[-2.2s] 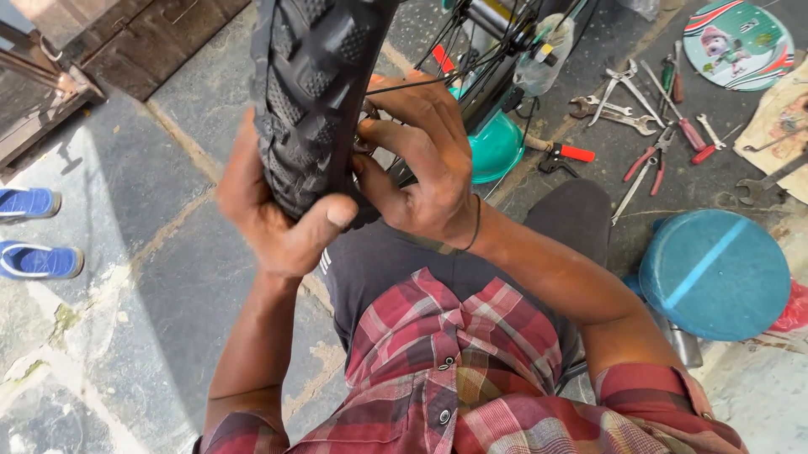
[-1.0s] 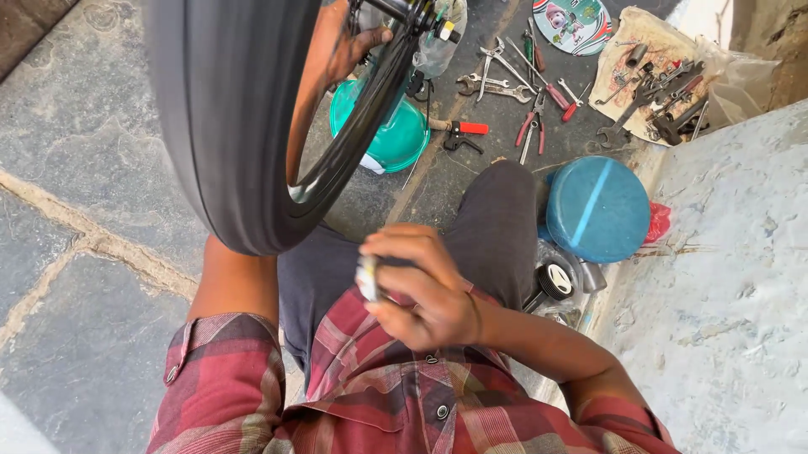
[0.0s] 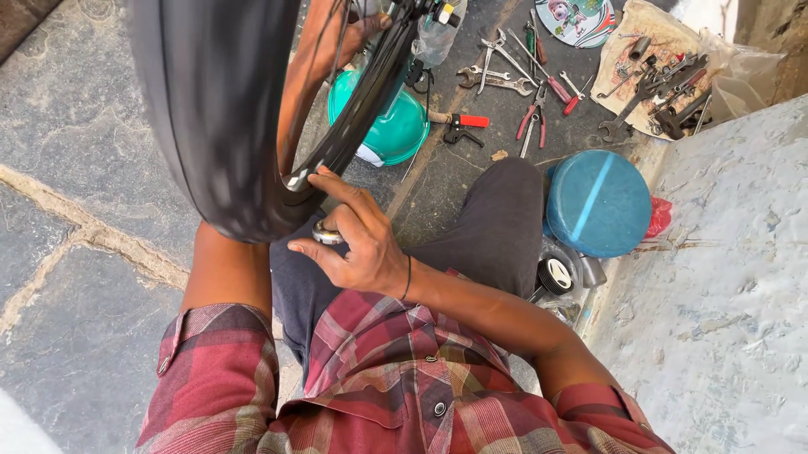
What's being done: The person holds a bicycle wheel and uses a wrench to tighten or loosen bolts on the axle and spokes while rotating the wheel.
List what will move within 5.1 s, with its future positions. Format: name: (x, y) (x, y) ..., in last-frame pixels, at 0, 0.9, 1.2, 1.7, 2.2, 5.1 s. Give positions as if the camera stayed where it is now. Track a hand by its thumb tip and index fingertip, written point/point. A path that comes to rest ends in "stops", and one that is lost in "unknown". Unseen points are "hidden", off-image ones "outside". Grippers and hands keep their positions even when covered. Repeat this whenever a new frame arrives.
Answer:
bicycle wheel with black knobby tire: (259, 107) (280, 118) (271, 115) (264, 124) (253, 114) (236, 128)
round metal spoke wrench: (328, 233) (372, 151) (308, 155) (297, 163) (346, 135) (329, 226)
left hand: (349, 48)/(367, 7) (321, 158)/(338, 132) (300, 235)/(273, 178) (285, 249)/(259, 174) (259, 286)/(203, 142) (383, 21)/(375, 23)
right hand: (293, 248)/(329, 233) (368, 174)/(374, 148) (324, 178)/(305, 129) (314, 151)/(298, 133) (322, 156)/(349, 119) (321, 249)/(335, 228)

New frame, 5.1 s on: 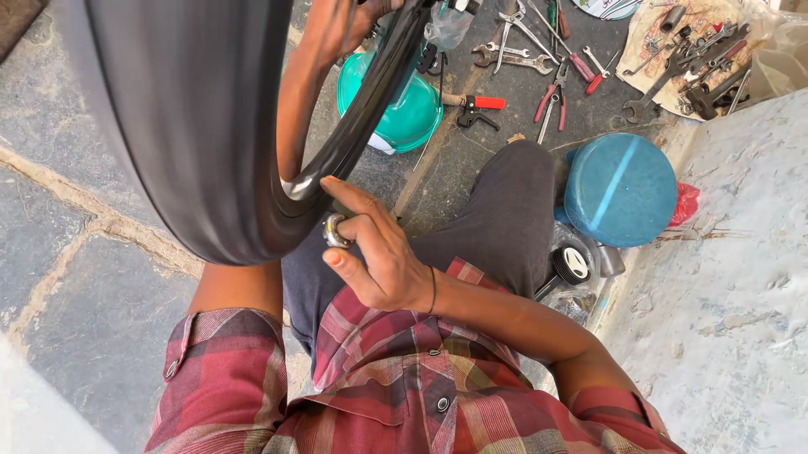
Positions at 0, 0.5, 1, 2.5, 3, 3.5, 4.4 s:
bicycle wheel with black knobby tire: (240, 120) (237, 116) (234, 112) hidden (233, 132) (264, 126) (246, 123)
round metal spoke wrench: (336, 232) (338, 235) (341, 229) (346, 212) (340, 236) (330, 161) (293, 155)
right hand: (328, 257)/(342, 234) (301, 264)/(341, 238) (303, 253)/(342, 232) (313, 229)/(348, 212) (318, 240)/(345, 223) (335, 176)/(330, 149) (299, 175)/(294, 156)

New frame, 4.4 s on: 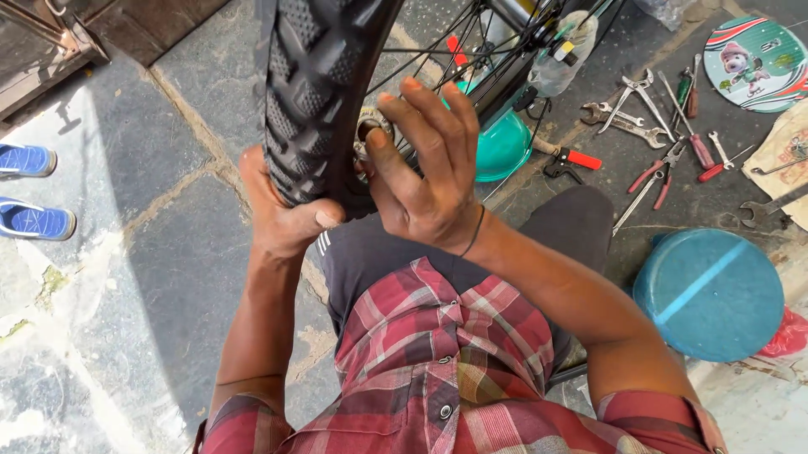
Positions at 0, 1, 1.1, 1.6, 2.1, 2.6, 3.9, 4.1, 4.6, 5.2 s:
bicycle wheel with black knobby tire: (347, 95) (343, 94) (341, 99) (330, 98) (379, 106) (389, 102) (364, 106) (323, 112) (352, 113) (373, 116)
round metal spoke wrench: (372, 129) (372, 131) (371, 133) (374, 120) (505, 155) (514, 91) (515, 89) (518, 91) (515, 89) (431, 157)
left hand: (337, 215)/(342, 143) (317, 212)/(329, 132) (321, 209)/(331, 135) (319, 207)/(280, 80) (433, 211)/(429, 189) (434, 218)/(431, 212) (385, 185)/(337, 154) (309, 206)/(138, 139) (392, 182)/(362, 148) (381, 218)/(347, 172)
right hand: (373, 148)/(372, 127) (367, 171)/(364, 107) (373, 168)/(365, 108) (378, 142)/(387, 112) (512, 148)/(505, 151) (508, 108)/(511, 86) (508, 105)/(512, 84) (508, 106)/(513, 85) (510, 107)/(515, 88) (427, 176)/(436, 152)

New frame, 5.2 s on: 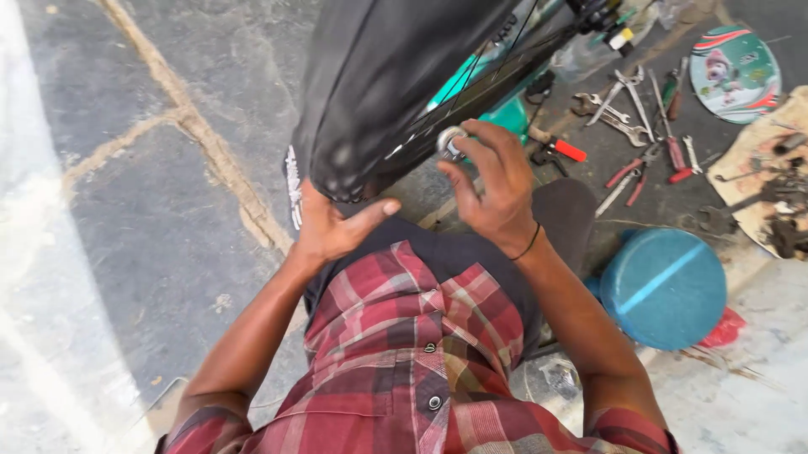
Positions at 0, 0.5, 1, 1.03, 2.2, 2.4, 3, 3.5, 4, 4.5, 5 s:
bicycle wheel with black knobby tire: (391, 88) (387, 46) (395, 37) (398, 37) (290, 59) (293, 66) (321, 62) (357, 65) (395, 75) (339, 74) (357, 80)
round metal spoke wrench: (451, 143) (409, 115) (413, 118) (413, 114) (540, 78) (543, 75) (541, 75) (540, 77) (540, 77) (541, 74) (504, 130)
left hand: (389, 203)/(355, 150) (386, 200)/(358, 88) (387, 197)/(365, 127) (388, 197)/(366, 127) (409, 193)/(404, 180) (406, 192)/(401, 180) (402, 182)/(393, 166) (414, 175)/(379, 134) (369, 166)/(271, 55) (410, 170)/(374, 128) (384, 200)/(358, 150)
right hand: (443, 162)/(459, 138) (407, 150)/(408, 88) (416, 107)/(436, 81) (410, 116)/(433, 88) (533, 93)/(546, 72) (533, 93)/(545, 73) (532, 93)/(543, 72) (532, 97)/(543, 75) (532, 97)/(543, 75) (533, 99)/(545, 78) (495, 149)/(506, 133)

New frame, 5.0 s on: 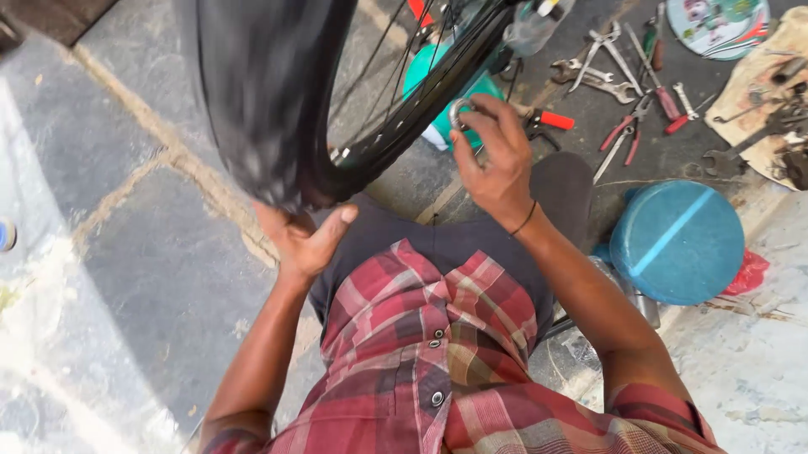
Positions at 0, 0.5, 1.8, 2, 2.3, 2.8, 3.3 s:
bicycle wheel with black knobby tire: (303, 95) (303, 75) (304, 67) (299, 73) (303, 74) (277, 68) (259, 90)
round metal spoke wrench: (460, 115) (345, 104) (336, 129) (331, 122) (334, 119) (439, 123) (493, 179)
left hand: (354, 205)/(319, 162) (330, 221)/(259, 110) (333, 194)/(295, 115) (329, 194)/(299, 118) (327, 191)/(307, 133) (353, 164)/(276, 109) (402, 176)/(330, 125)
right hand: (456, 135)/(462, 118) (348, 144)/(336, 117) (348, 125)/(335, 91) (360, 107)/(339, 87) (352, 130)/(351, 96) (421, 150)/(455, 119) (487, 188)/(492, 184)

